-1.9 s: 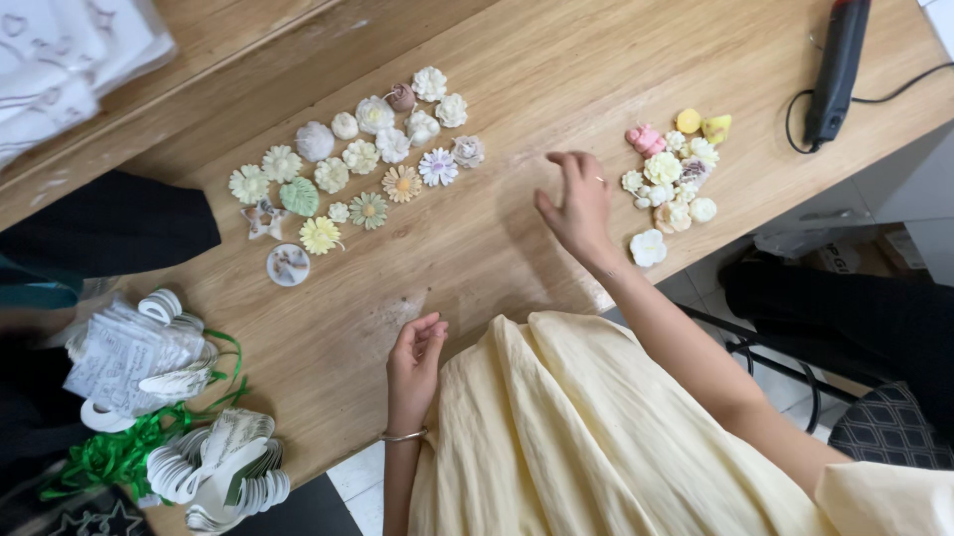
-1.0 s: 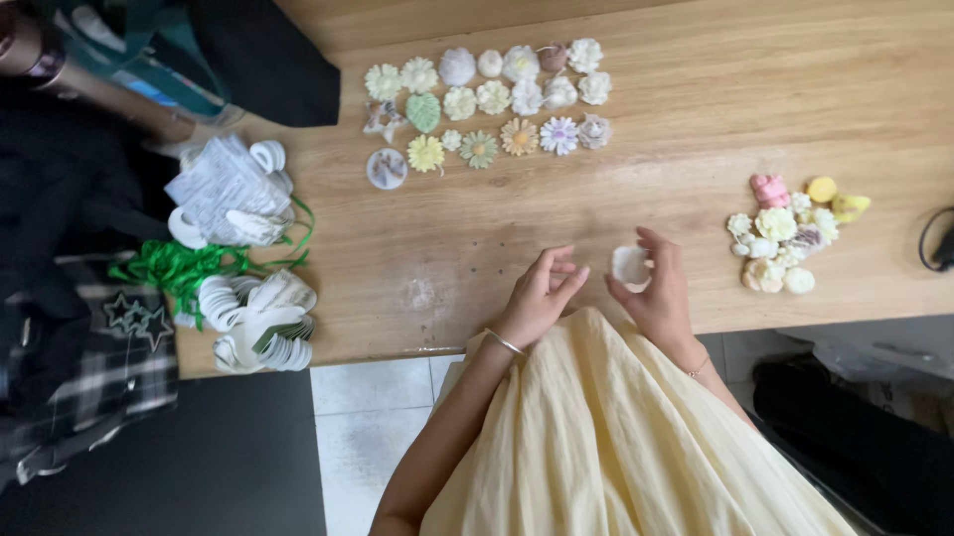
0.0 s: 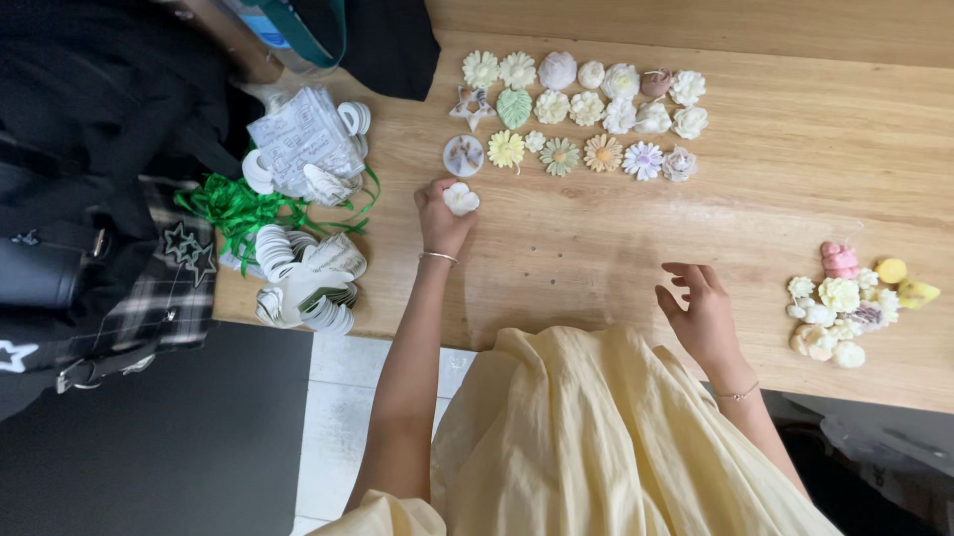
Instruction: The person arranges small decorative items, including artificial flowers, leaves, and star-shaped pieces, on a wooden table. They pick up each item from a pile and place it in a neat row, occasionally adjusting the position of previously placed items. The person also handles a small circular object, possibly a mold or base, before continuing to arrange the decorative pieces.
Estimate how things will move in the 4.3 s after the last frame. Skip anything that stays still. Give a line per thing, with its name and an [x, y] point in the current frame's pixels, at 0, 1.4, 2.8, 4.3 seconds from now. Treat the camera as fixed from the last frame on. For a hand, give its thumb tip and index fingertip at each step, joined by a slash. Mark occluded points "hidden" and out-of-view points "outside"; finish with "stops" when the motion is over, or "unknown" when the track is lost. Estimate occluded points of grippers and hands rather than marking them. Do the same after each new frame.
peach flower: [814, 341] [810, 338] [698, 290] [498, 181]
left hand: [474, 209]/[451, 181] [580, 287]/[580, 271] [640, 299]/[638, 281] [525, 233]/[513, 223]
right hand: [658, 290]/[664, 265] [786, 338]/[828, 350] [697, 307]/[746, 280] [719, 297]/[747, 279]

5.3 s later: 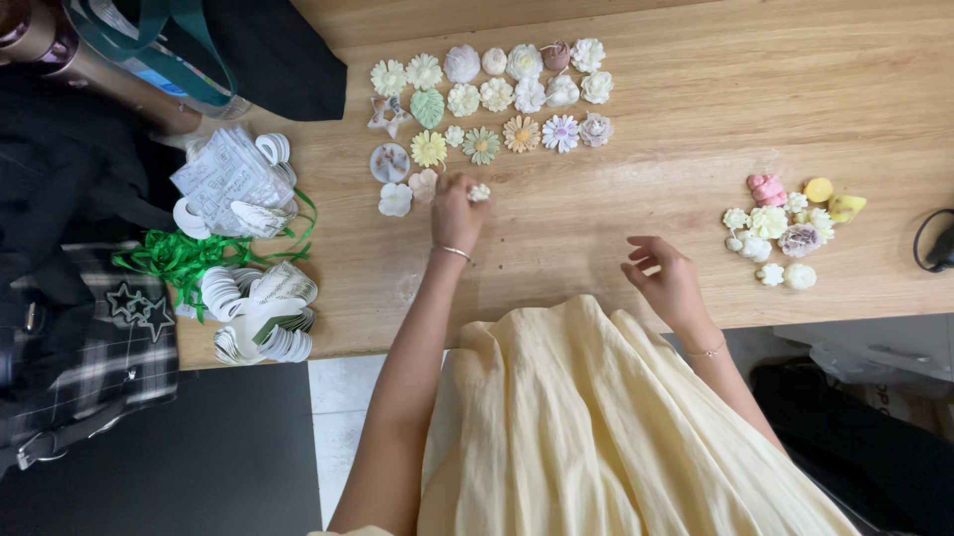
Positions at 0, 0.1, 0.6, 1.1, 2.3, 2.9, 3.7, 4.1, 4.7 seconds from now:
small white flower: [479, 192] [467, 176] stops
white bear figurine: [750, 246] [750, 246] [750, 246] [750, 246] [520, 216] [495, 186] stops
small white flower: [771, 274] [771, 274] [771, 274] [771, 274] [771, 274] [771, 274] [760, 275] [595, 264] [524, 174]
left hand: [485, 198]/[476, 190] [470, 183]/[462, 174] [463, 181]/[452, 166] [477, 194]/[464, 157] [520, 212]/[512, 198] [496, 188]/[480, 180] [524, 245]/[514, 232] [589, 266]/[588, 246] [530, 188]/[523, 164]
right hand: [625, 267]/[629, 242] [644, 271]/[650, 249] [674, 274]/[679, 255] [761, 279]/[783, 266] [573, 265]/[584, 251] [731, 284]/[740, 280] [742, 276]/[766, 268] [584, 280]/[593, 252] [670, 279]/[672, 266]

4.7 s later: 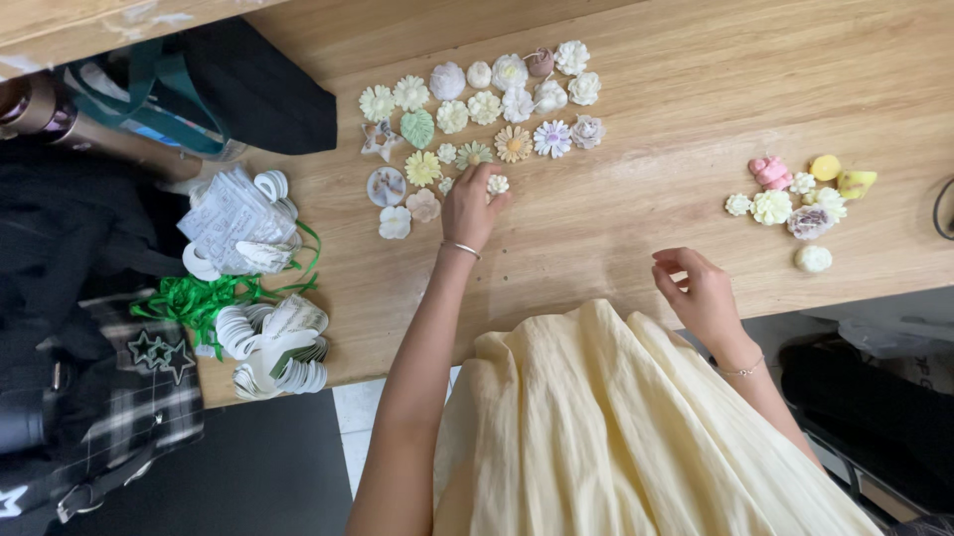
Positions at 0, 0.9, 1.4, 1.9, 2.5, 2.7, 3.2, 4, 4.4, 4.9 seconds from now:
small white flower: [498, 185] [447, 209] stops
round cream bud: [814, 259] [814, 259] [763, 264] [553, 209] [497, 185] stops
small cream flower: [738, 204] [738, 204] [738, 204] [738, 204] [738, 204] [738, 204] [738, 204] [531, 185] [515, 179] [515, 179]
left hand: [507, 196]/[497, 174] [453, 221]/[444, 191] [486, 254]/[470, 230] [522, 256]/[505, 233] [473, 210]/[471, 191] [474, 228]/[466, 190] [489, 276]/[475, 247] [477, 285]/[470, 272] [473, 293]/[467, 282] [506, 285]/[502, 274]
right hand: [657, 270]/[657, 257] [793, 266]/[848, 252] [743, 268]/[780, 262] [555, 224]/[563, 192] [495, 202]/[498, 177] [523, 211]/[533, 178] [709, 220]/[730, 207] [534, 200]/[539, 174] [524, 194]/[522, 161] [787, 198]/[804, 175]

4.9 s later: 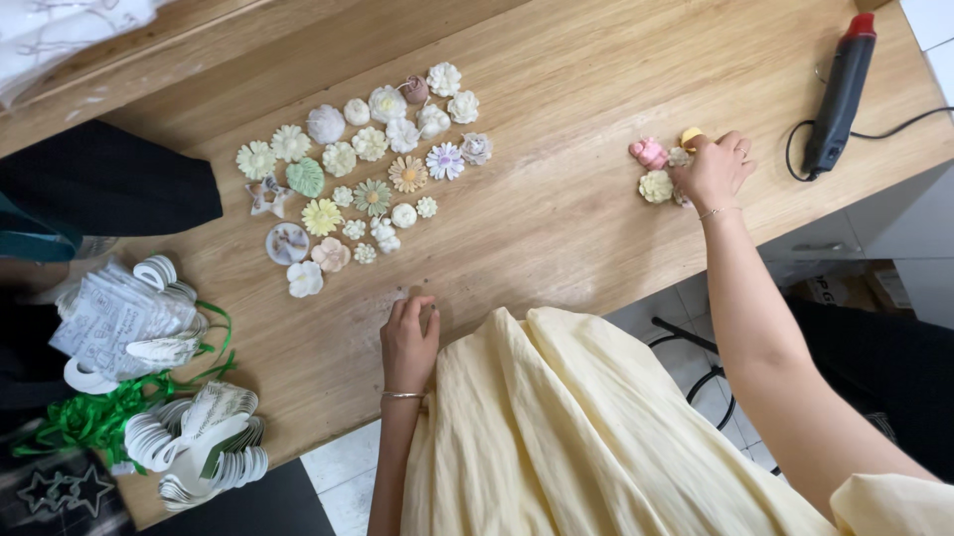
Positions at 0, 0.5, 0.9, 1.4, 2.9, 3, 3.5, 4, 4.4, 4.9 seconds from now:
small white flower: [678, 156] [680, 143] [444, 225] [415, 230] stops
pale yellow layered flower: [656, 186] [656, 186] [656, 186] [656, 186] [450, 197] stops
purple and white rose: [683, 197] [683, 197] [683, 197] [683, 197] [683, 197] [683, 197] [685, 189] [575, 197] [482, 183] [478, 180]
left hand: [434, 312]/[428, 301] [425, 316]/[420, 308] [425, 315]/[419, 305] [415, 327]/[410, 319] [409, 335]/[404, 327] [414, 334]/[410, 325] [440, 322]/[435, 314] [433, 323]/[427, 315] [417, 327]/[410, 318] [431, 324]/[424, 315]
right hand: [677, 166]/[686, 142] [681, 153]/[685, 131] [452, 234]/[443, 213] [459, 219]/[457, 206] [461, 214]/[470, 176] [508, 203]/[523, 170] [662, 197]/[720, 174] [562, 209]/[587, 180] [480, 203]/[482, 161] [661, 169]/[705, 151]

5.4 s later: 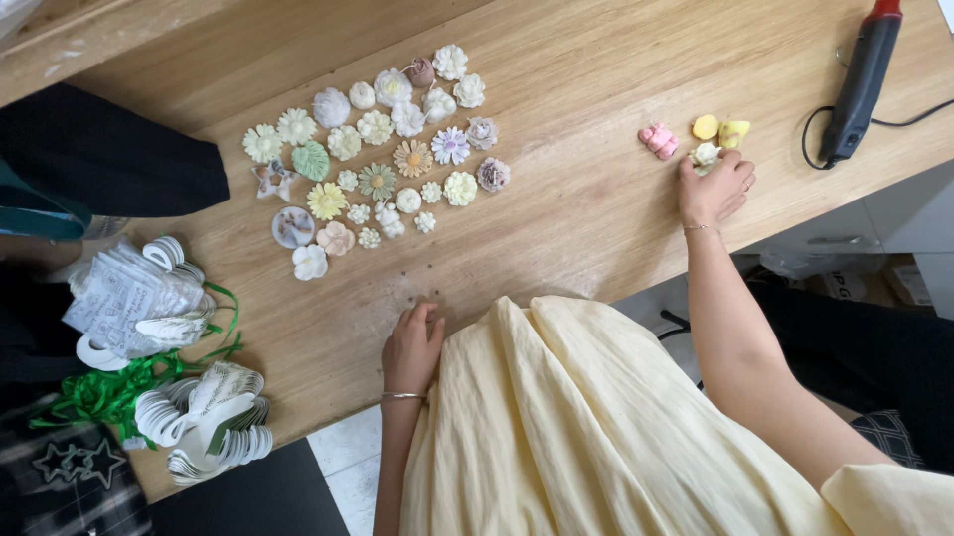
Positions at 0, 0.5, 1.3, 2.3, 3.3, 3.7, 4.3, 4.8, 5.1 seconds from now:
cream daisy: [705, 156] [628, 187] [320, 309] [311, 297] stops
small cream flower: hidden hidden hidden [345, 283] [367, 257] stops
yellow cone-shaped figurine: [733, 132] [733, 132] [733, 132] [733, 132] [733, 132] [722, 124] [460, 298] [336, 274] [336, 275]
left hand: [440, 320]/[432, 310] [466, 292]/[461, 282] [327, 311]/[303, 306] [349, 292]/[316, 283] [398, 293]/[374, 279] [394, 315]/[382, 303] [468, 313]/[443, 281] [348, 286]/[323, 273] [354, 285]/[315, 268]
right hand: [682, 164]/[721, 155] [609, 202]/[641, 169] [428, 305]/[409, 266] [469, 277]/[460, 254] [674, 138]/[693, 115] [702, 135]/[727, 106] [458, 296]/[451, 281] [551, 206]/[546, 195] [633, 167]/[641, 154]

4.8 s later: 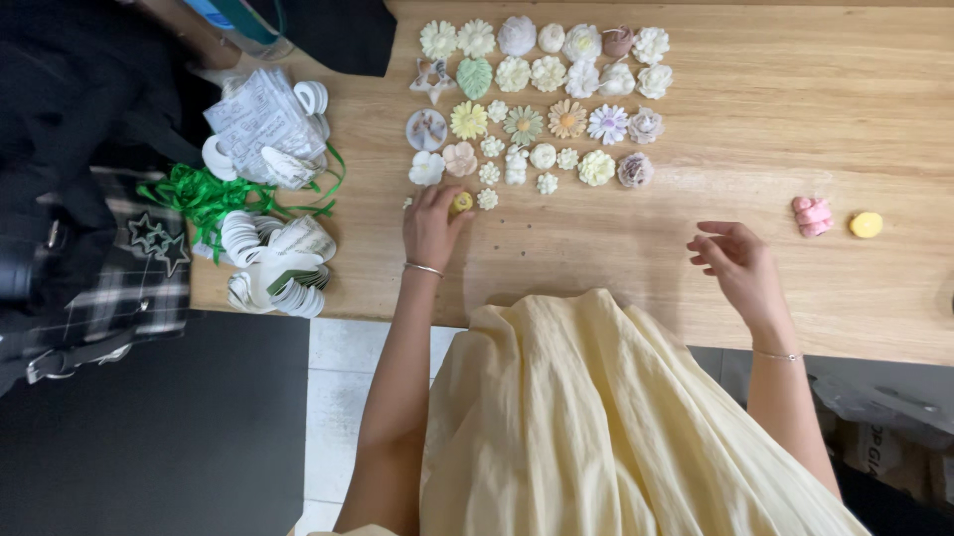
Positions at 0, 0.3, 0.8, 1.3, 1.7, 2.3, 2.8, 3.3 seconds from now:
pink bear figurine: [812, 216] [812, 216] [795, 207] [530, 217] [503, 198] [509, 209] stops
round yellow piece: [866, 225] [866, 225] [866, 225] [866, 225] [866, 225] [866, 225] [809, 229] [549, 217]
left hand: [472, 216]/[459, 193] [475, 219]/[451, 185] [435, 233]/[395, 196] [442, 240]/[396, 200] [452, 271]/[414, 233] [527, 266]/[527, 224] [518, 276]/[518, 247] [494, 283]/[493, 264]
right hand: [703, 239]/[700, 227] [786, 245]/[799, 237] [791, 211]/[809, 213] [521, 226]/[546, 223] [492, 207]/[525, 199] [795, 221]/[805, 217] [799, 230]/[811, 230] [559, 214]/[554, 209]

